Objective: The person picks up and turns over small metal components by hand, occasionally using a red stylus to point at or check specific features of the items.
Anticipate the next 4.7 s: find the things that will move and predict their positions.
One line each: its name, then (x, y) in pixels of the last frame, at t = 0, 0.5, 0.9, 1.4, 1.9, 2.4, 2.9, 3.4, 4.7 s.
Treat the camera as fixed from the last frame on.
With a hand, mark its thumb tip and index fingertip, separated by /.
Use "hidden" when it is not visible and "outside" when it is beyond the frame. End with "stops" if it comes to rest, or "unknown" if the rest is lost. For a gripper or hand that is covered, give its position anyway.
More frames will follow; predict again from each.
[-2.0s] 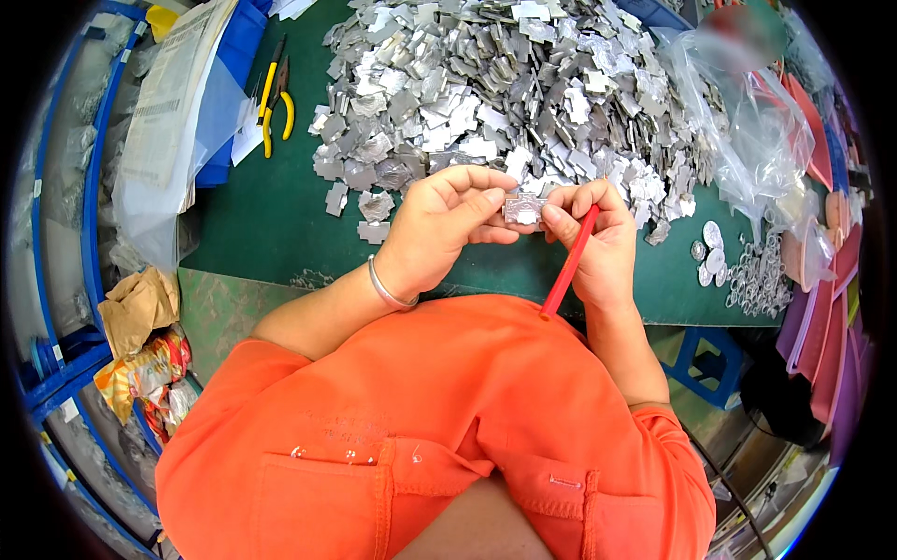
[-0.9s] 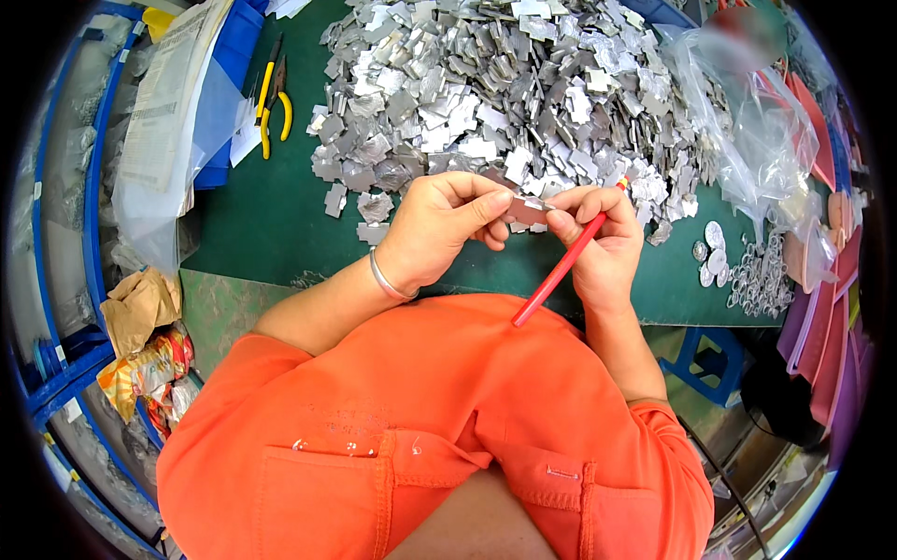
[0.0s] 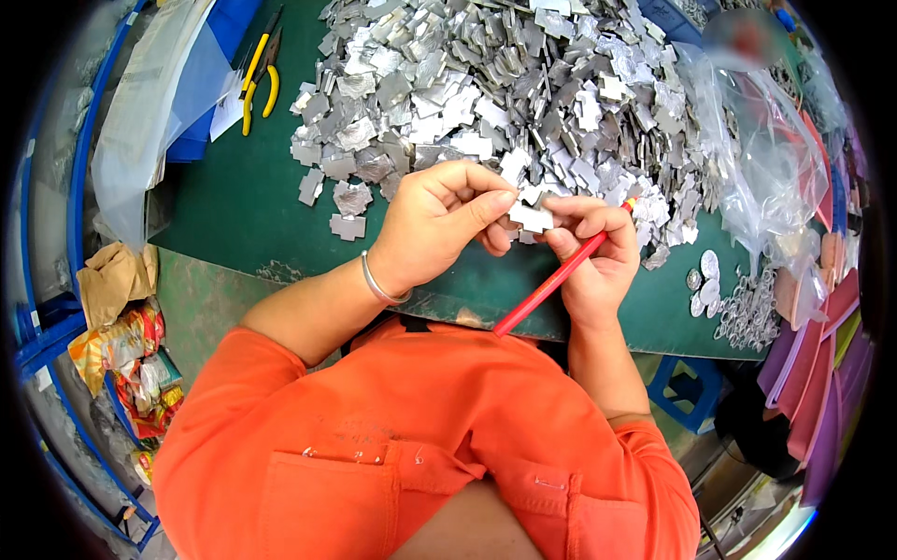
red stylus pencil: (561, 273) (576, 290) (579, 294) (536, 204) (565, 245) (566, 253) (567, 247) (563, 258) (511, 198)
small silver metal component: (530, 217) (529, 228) (537, 240) hidden hidden hidden hidden hidden hidden
left hand: (504, 197)/(512, 199) (509, 219)/(514, 207) (521, 232)/(528, 222) (445, 162)/(458, 158) (498, 201)/(499, 187) (491, 189)/(500, 194) (488, 194)/(499, 200) (493, 193)/(506, 191) (415, 136)/(435, 137)
right hand: (552, 232)/(580, 233) (558, 233)/(581, 232) (556, 238)/(579, 233) (529, 189)/(544, 171) (552, 193)/(581, 190) (553, 189)/(581, 198) (543, 193)/(573, 199) (536, 212)/(571, 217) (496, 187)/(525, 179)

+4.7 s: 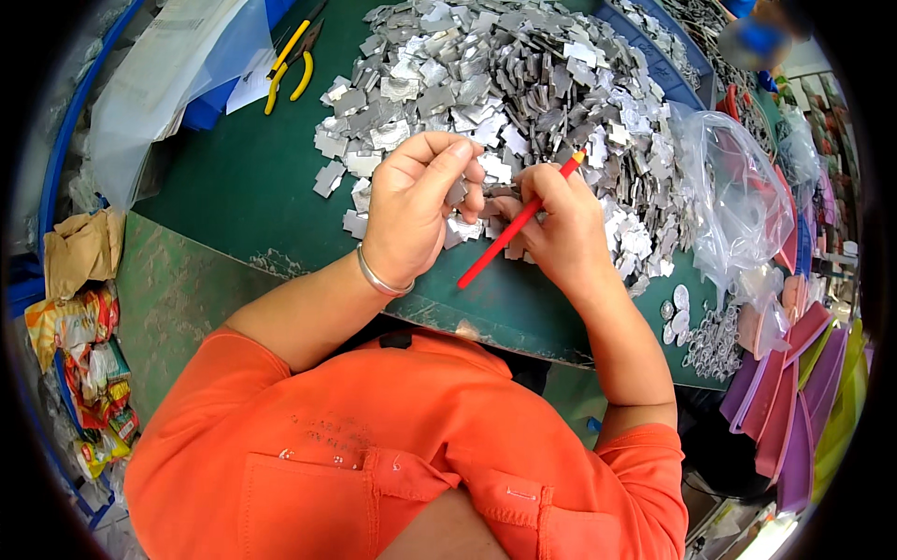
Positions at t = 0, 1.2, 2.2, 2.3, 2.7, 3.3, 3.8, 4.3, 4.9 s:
red stylus pencil: (523, 218) (576, 260) (569, 260) (570, 262) (586, 253) (559, 270) (588, 274) (712, 219) (481, 150)
small silver metal component: hidden (532, 201) (534, 210) (534, 214) (497, 226) (537, 222) (588, 218) hidden hidden
left hand: (459, 145)/(474, 150) (503, 199)/(512, 194) (506, 204)/(512, 188) (507, 206)/(509, 193) (507, 210)/(526, 197) (520, 217)/(535, 205) (519, 203)/(525, 219) (525, 221)/(528, 224) (531, 302)/(534, 281)
right hand: (510, 207)/(538, 203) (560, 210)/(588, 220) (547, 220)/(576, 233) (546, 225)/(576, 238) (583, 204)/(603, 225) (546, 226)/(572, 238) (586, 225)/(616, 240) (721, 167)/(729, 188) (454, 134)/(473, 114)

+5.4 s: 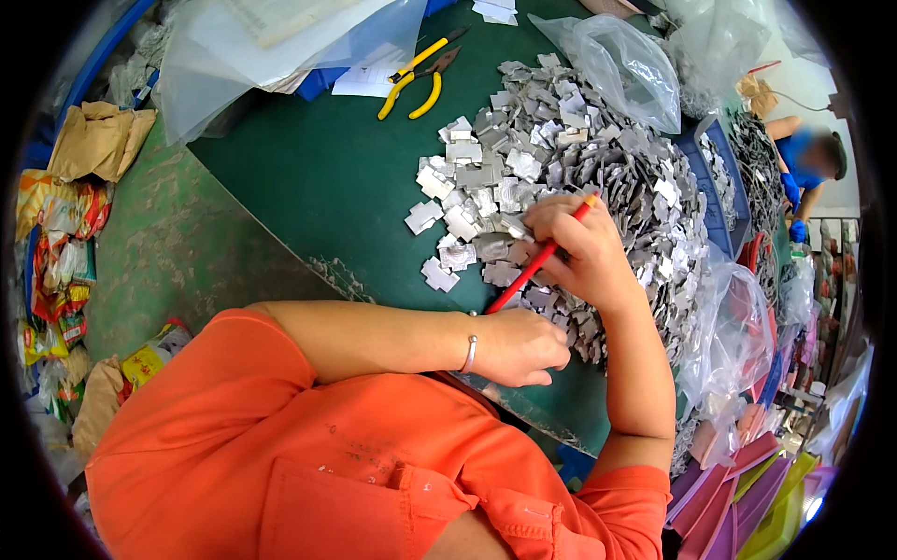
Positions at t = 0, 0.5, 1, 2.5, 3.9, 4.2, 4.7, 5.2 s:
red stylus pencil: (541, 258) (722, 375) (656, 368) (607, 345) (651, 364) (638, 401) (636, 398) (750, 298)
left hand: (542, 382)/(550, 366) (564, 389)/(578, 374) (500, 167)/(469, 121) (546, 319)/(588, 223) (613, 320)/(641, 269) (611, 335)/(612, 323) (597, 311)/(608, 301) (582, 290)/(604, 278)
right hand: (533, 251)/(552, 240) (732, 352)/(710, 317) (666, 316)/(649, 290) (620, 293)/(622, 281) (656, 316)/(675, 318) (634, 346)/(656, 346) (644, 341)/(659, 355) (759, 247)/(762, 248)

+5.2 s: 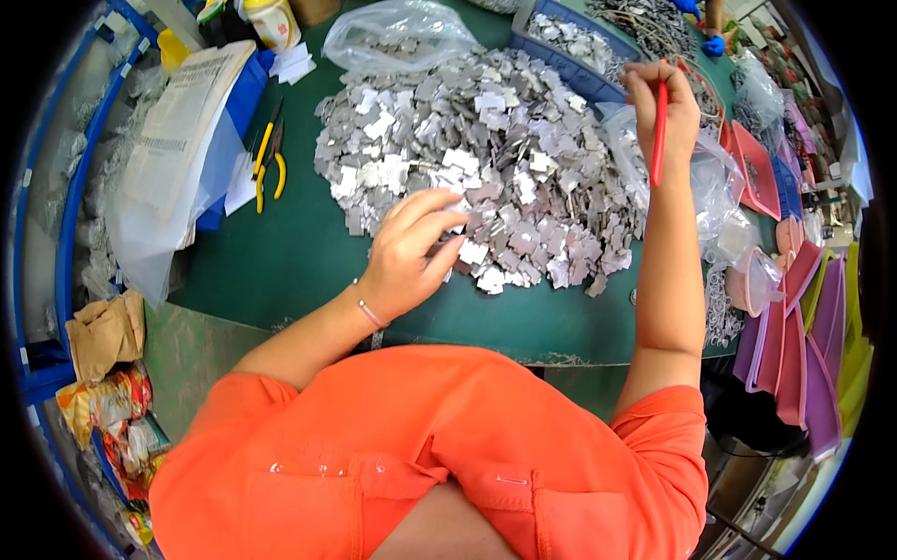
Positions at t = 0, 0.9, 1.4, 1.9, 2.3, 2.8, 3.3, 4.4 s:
red stylus pencil: (659, 129) (518, 217) (497, 223) (536, 298) (536, 307) (541, 314) (540, 312) (670, 171)
small silver metal component: hidden hidden hidden (470, 246) (477, 255) (478, 265) (484, 264) hidden
left hand: (457, 236)/(464, 216) (448, 250)/(456, 232) (428, 232)/(430, 208) (456, 240)/(458, 226) (468, 261)/(470, 230) (469, 270)/(467, 256) (469, 264)/(473, 251) (428, 211)/(429, 191)
right hand: (629, 75)/(636, 74) (495, 184)/(508, 174) (480, 196)/(493, 182) (490, 259)/(515, 242) (490, 271)/(518, 253) (494, 273)/(526, 258) (499, 273)/(526, 265) (654, 105)/(660, 112)

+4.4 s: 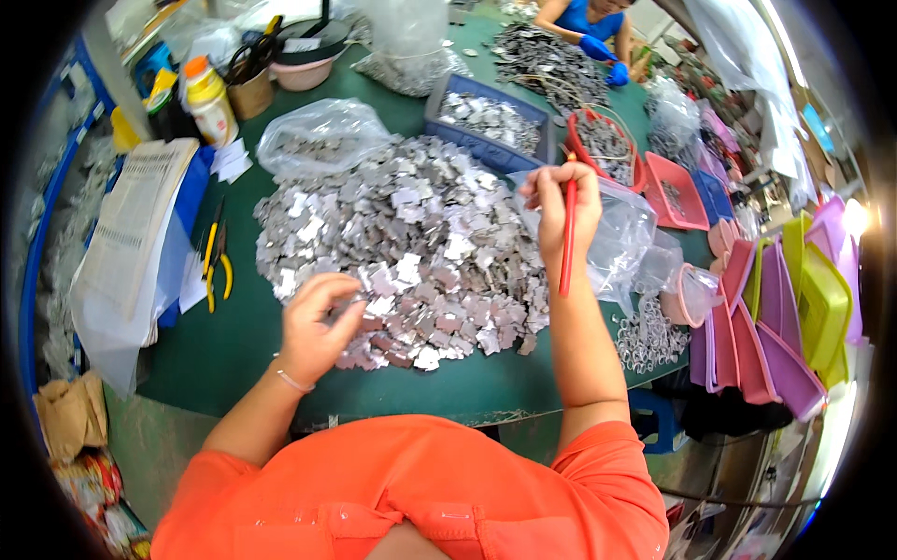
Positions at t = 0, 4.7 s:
red stylus pencil: (569, 228) (554, 149)
right hand: (547, 171)/(553, 176) (516, 126)/(528, 131)

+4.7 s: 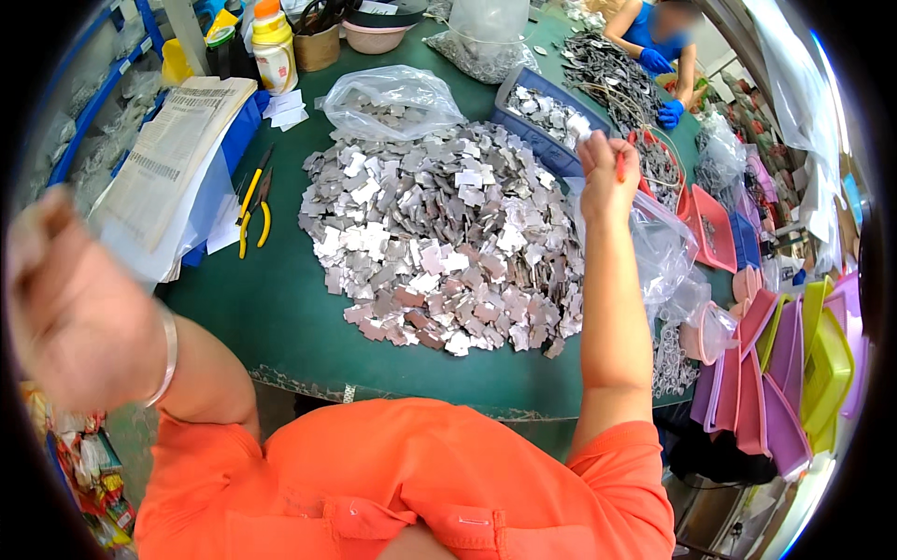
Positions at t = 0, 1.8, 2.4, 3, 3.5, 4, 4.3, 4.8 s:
red stylus pencil: (621, 168) (500, 221) (502, 363) (508, 360) (490, 367) (514, 379) (540, 376) (511, 365)
right hand: (590, 137)/(600, 145) (520, 191)/(519, 189) (509, 327)/(522, 333) (520, 342)/(535, 342) (494, 347)/(510, 347) (528, 355)/(540, 354) (546, 357)/(562, 358) (516, 335)/(531, 341)

